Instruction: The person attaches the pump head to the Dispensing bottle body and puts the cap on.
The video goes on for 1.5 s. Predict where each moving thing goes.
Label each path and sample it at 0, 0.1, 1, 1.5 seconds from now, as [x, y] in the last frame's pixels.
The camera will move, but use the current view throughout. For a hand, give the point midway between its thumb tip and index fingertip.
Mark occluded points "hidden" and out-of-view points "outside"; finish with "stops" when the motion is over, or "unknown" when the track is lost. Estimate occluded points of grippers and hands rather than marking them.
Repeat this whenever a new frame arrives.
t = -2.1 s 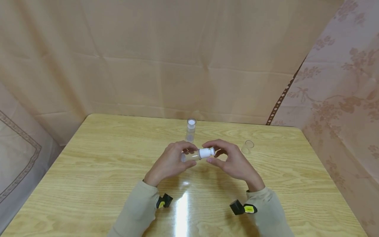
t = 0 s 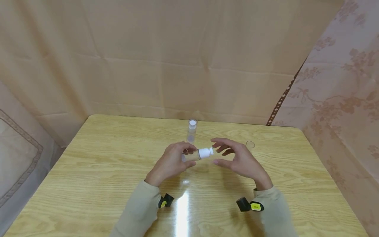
right hand: [213, 151] [218, 148] [244, 144] [246, 145]

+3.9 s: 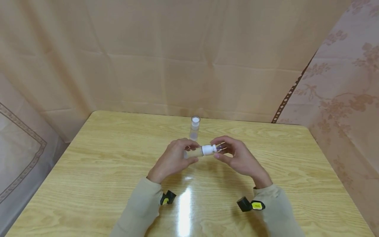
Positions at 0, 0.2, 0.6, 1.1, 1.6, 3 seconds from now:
clear dispensing bottle with white pump head: [200, 151] [201, 151] [201, 151] [203, 152] [202, 155] [177, 131]
clear plastic cap: [216, 149] [215, 149] [214, 149] [216, 150] [213, 153] [176, 123]
left hand: [200, 154] [200, 154] [201, 153] [204, 155] [203, 157] [179, 132]

